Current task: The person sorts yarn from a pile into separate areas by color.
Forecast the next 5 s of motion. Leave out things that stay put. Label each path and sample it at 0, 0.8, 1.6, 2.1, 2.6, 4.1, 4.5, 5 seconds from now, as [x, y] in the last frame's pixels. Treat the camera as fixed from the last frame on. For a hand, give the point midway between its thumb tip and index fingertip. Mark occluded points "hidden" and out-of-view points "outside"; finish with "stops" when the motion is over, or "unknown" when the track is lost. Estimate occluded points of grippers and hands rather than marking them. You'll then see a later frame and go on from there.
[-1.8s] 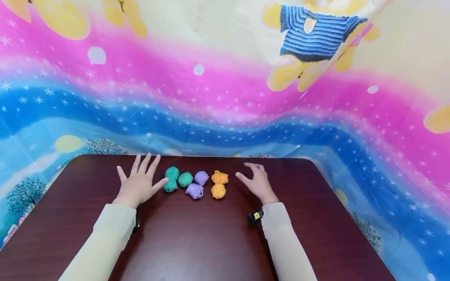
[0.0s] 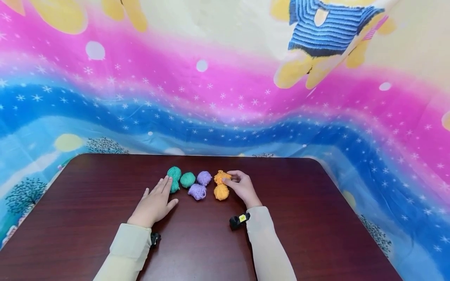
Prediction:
loosely wound orange yarn ball: [222, 177] [224, 175] [231, 172] [244, 167] [260, 167] [275, 173] stops
right hand: [227, 176] [229, 175] [235, 172] [250, 168] [266, 168] [288, 176] [287, 173] [253, 168]

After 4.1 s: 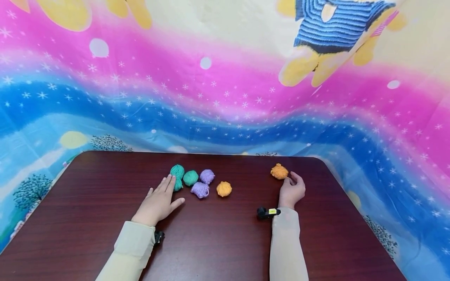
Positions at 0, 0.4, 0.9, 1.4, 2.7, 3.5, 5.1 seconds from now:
round orange yarn ball: [224, 189] [224, 189] [224, 189] [224, 189] [225, 187] [240, 172] [266, 172]
right hand: [292, 176] [291, 172] [257, 167] [234, 180] [227, 187] [242, 172] [269, 171]

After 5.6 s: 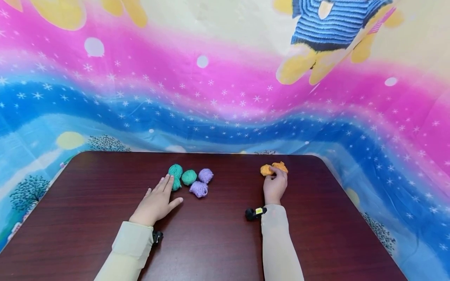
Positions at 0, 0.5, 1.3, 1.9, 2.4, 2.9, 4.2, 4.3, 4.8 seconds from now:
round purple yarn ball: [205, 175] [205, 175] [205, 175] [205, 175] [205, 175] [205, 175] [209, 174] [210, 173] [216, 170]
right hand: [272, 171] [270, 169] [243, 165] [222, 171] [216, 174] [211, 174] [211, 173] [212, 173] [219, 168]

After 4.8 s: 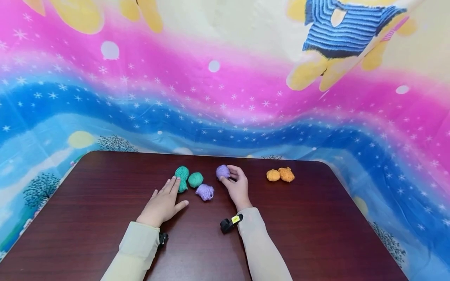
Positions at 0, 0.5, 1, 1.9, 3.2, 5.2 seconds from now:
round purple yarn ball: [223, 173] [232, 169] [240, 169] stops
right hand: [226, 171] [236, 169] [244, 167] [244, 169] [227, 175] [210, 192]

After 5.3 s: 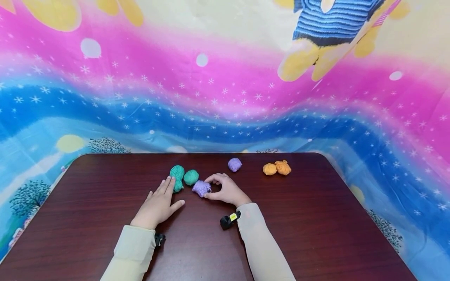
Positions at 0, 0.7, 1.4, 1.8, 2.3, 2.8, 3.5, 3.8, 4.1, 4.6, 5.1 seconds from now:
loosely wound purple yarn ball: [201, 189] [201, 188] [202, 189] [203, 188] [206, 182] [210, 176] [221, 167] stops
right hand: [206, 190] [204, 190] [205, 190] [206, 188] [211, 182] [214, 176] [224, 168] [227, 168] [230, 169] [228, 170] [218, 173]

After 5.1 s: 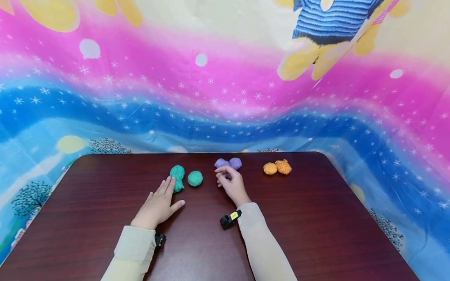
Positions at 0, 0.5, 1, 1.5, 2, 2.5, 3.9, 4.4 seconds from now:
round green yarn ball: [195, 179] [195, 179] [195, 179] [195, 179] [195, 180] [197, 179] [191, 189] [193, 188]
right hand: [218, 173] [209, 177] [203, 178] [198, 177] [197, 179] [200, 178] [200, 189] [201, 186]

